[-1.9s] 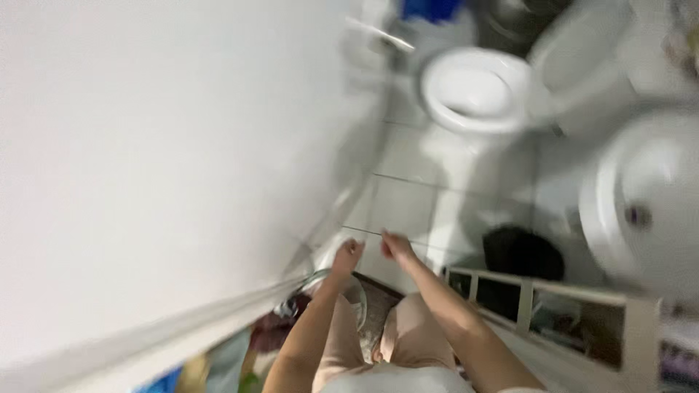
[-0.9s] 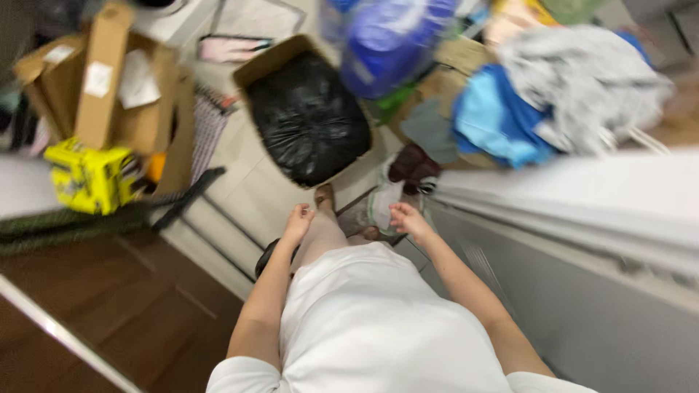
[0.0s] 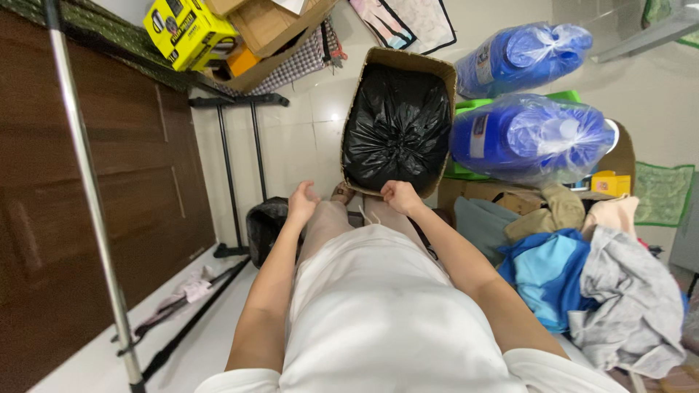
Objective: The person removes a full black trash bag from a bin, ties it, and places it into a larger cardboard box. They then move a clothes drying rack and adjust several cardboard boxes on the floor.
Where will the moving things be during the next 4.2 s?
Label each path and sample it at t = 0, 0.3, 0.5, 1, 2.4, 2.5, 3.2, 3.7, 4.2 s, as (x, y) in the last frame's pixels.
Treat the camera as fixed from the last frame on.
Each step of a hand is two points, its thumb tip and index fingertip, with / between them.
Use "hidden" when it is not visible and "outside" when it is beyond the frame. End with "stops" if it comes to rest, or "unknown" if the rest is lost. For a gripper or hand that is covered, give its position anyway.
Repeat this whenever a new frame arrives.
cardboard box with black trash bag: (398, 126) (398, 126) (398, 126) (399, 122) (347, 68) stops
left hand: (320, 197)/(312, 183) (348, 202)/(347, 209) (360, 207)/(355, 200) (347, 178)/(341, 175) (279, 127)/(275, 113) (281, 152)/(276, 144) (232, 250)/(222, 249) (298, 248)/(290, 248) (310, 255)/(304, 255)
right hand: (385, 197)/(383, 191) (412, 194)/(416, 192) (432, 203)/(436, 196) (429, 164)/(446, 161) (367, 116)/(384, 114) (363, 120)/(378, 111) (230, 155)/(229, 156) (271, 202)/(273, 204) (270, 211)/(267, 203)

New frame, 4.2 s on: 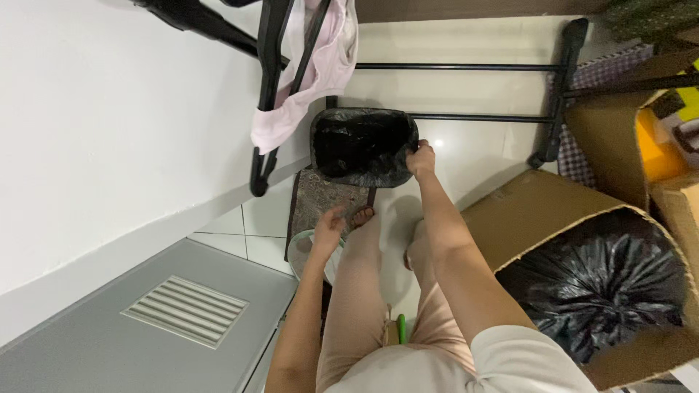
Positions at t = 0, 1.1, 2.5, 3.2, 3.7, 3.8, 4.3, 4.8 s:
small bin with black liner: (364, 146) outside outside outside outside outside outside outside
left hand: (343, 220)/(341, 206) (588, 383)/(584, 350) outside outside outside outside outside outside
right hand: (409, 149)/(420, 142) outside outside outside outside outside outside outside

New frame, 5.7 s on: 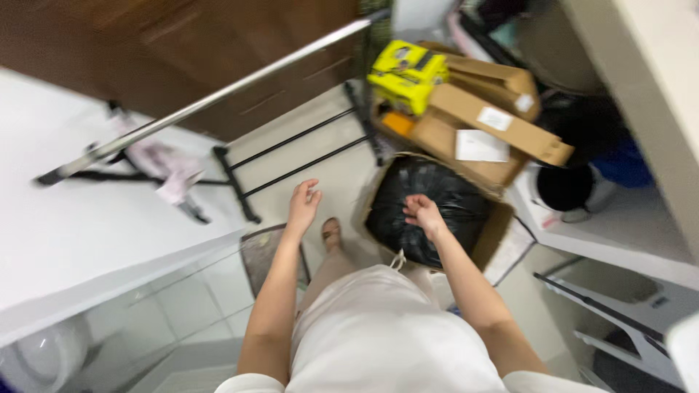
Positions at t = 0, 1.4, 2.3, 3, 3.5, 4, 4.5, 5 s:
pale pink garment: (166, 166) (155, 165) (268, 345) outside outside outside stops
black plastic hanger: (147, 169) (129, 162) (246, 320) outside outside outside outside outside
left hand: (319, 193)/(315, 182) (180, 202)/(164, 193) (279, 366)/(279, 368) outside outside outside outside outside
right hand: (408, 200)/(405, 199) (266, 181)/(268, 183) (260, 327)/(267, 324) outside outside outside outside outside

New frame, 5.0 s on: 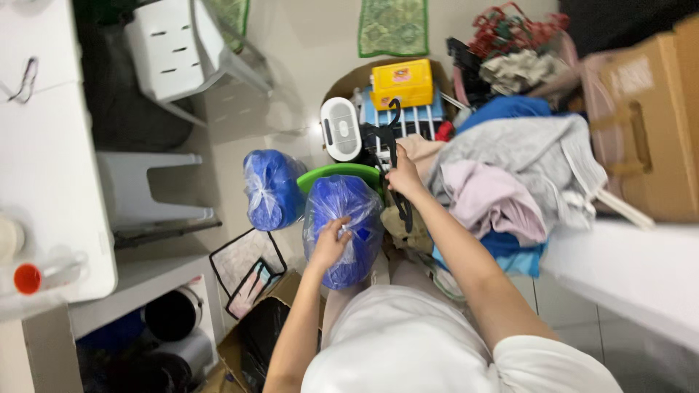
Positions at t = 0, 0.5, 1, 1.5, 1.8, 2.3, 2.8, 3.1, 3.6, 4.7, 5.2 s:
black plastic hanger: (391, 158) (372, 122) (372, 122) (372, 122) (372, 122) hidden hidden hidden hidden hidden hidden
left hand: (349, 233)/(349, 219) (338, 255)/(333, 241) (340, 291)/(331, 281) (349, 380)/(339, 374) outside outside outside outside outside outside outside
right hand: (392, 171)/(396, 145) (398, 150)/(406, 128) (341, 254)/(327, 242) (359, 338)/(343, 335) (368, 390)/(356, 387) outside outside outside outside outside outside

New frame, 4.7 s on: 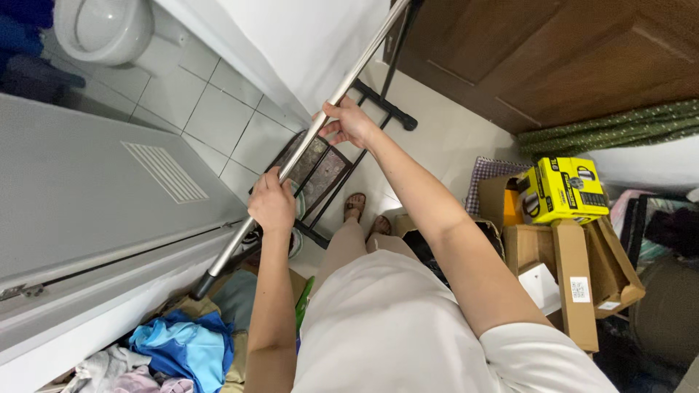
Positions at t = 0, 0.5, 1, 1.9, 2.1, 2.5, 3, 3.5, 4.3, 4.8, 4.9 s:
cardboard box with black trash bag: (459, 246) (459, 246) (459, 246) (459, 246) (459, 246) (459, 246) (459, 246) (459, 246) (459, 246) (450, 293) (447, 303)
metal clothes drying rack: (325, 153) (319, 141) (336, 147) (340, 148) (340, 148) (317, 164) (317, 169) (304, 130) stops
left hand: (288, 182)/(277, 170) (282, 172)/(272, 160) (323, 170)/(309, 135) (388, 154)/(390, 133) (286, 176)/(276, 162) (245, 239)/(245, 246) (246, 235)/(234, 225) (434, 210)/(441, 201) (445, 235)/(449, 226) (447, 236)/(441, 232) (439, 244)/(435, 242)
right hand: (324, 101)/(324, 102) (314, 96)/(314, 99) (386, 151)/(385, 150) (448, 201)/(444, 204) (391, 142)/(388, 147) (311, 121)/(313, 122) (323, 147)/(325, 146) (479, 268)/(479, 263) (412, 323)/(406, 325) (415, 342)/(418, 341) (415, 354)/(418, 354)

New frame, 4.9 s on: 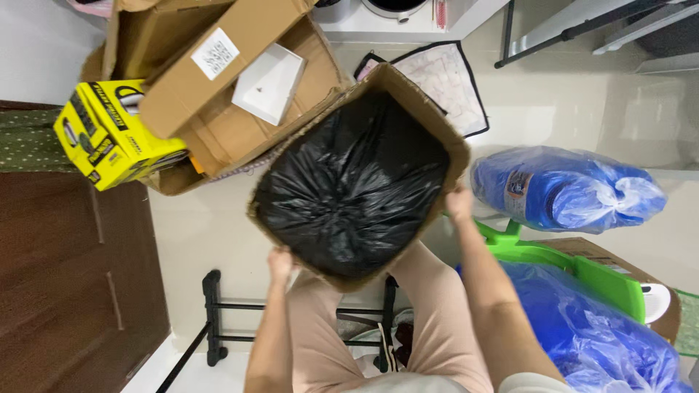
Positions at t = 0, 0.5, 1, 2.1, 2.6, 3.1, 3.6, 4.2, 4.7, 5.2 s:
cardboard box with black trash bag: (358, 180) (421, 155) (465, 152) stops
large cardboard box holding packaging: (218, 98) (218, 98) (218, 98) (213, 105) (253, 126) (287, 147) (275, 142) stops
yellow electric kettle box: (117, 133) (117, 133) (117, 133) (114, 133) (223, 201) (286, 224) (286, 224) (286, 224) (281, 220) (265, 227)
open brown carton with white insert: (265, 93) (265, 93) (265, 93) (274, 98) (341, 82) (356, 99) (348, 103) (388, 130) (394, 151) (343, 166)
long flat cardboard box with QR label: (221, 55) (221, 55) (221, 55) (242, 57) (284, 79) (313, 107) (287, 105) (262, 102) (269, 101) (269, 101)
left hand: (286, 243)/(289, 243) (371, 246)/(373, 240) (331, 227)/(312, 213) (198, 195)/(193, 183) (307, 218)/(309, 222) (326, 236)/(331, 224) (305, 178)/(262, 135) (269, 176)/(257, 156) (281, 228)/(256, 204) (244, 231)/(232, 211)
right hand: (451, 188)/(451, 178) (514, 125)/(516, 117) (495, 173)/(514, 146) (252, 141)/(274, 134) (331, 140)/(339, 115) (356, 136)/(368, 112) (358, 154)/(378, 113) (358, 209)/(416, 183) (355, 237)/(415, 218) (317, 263)/(371, 238)

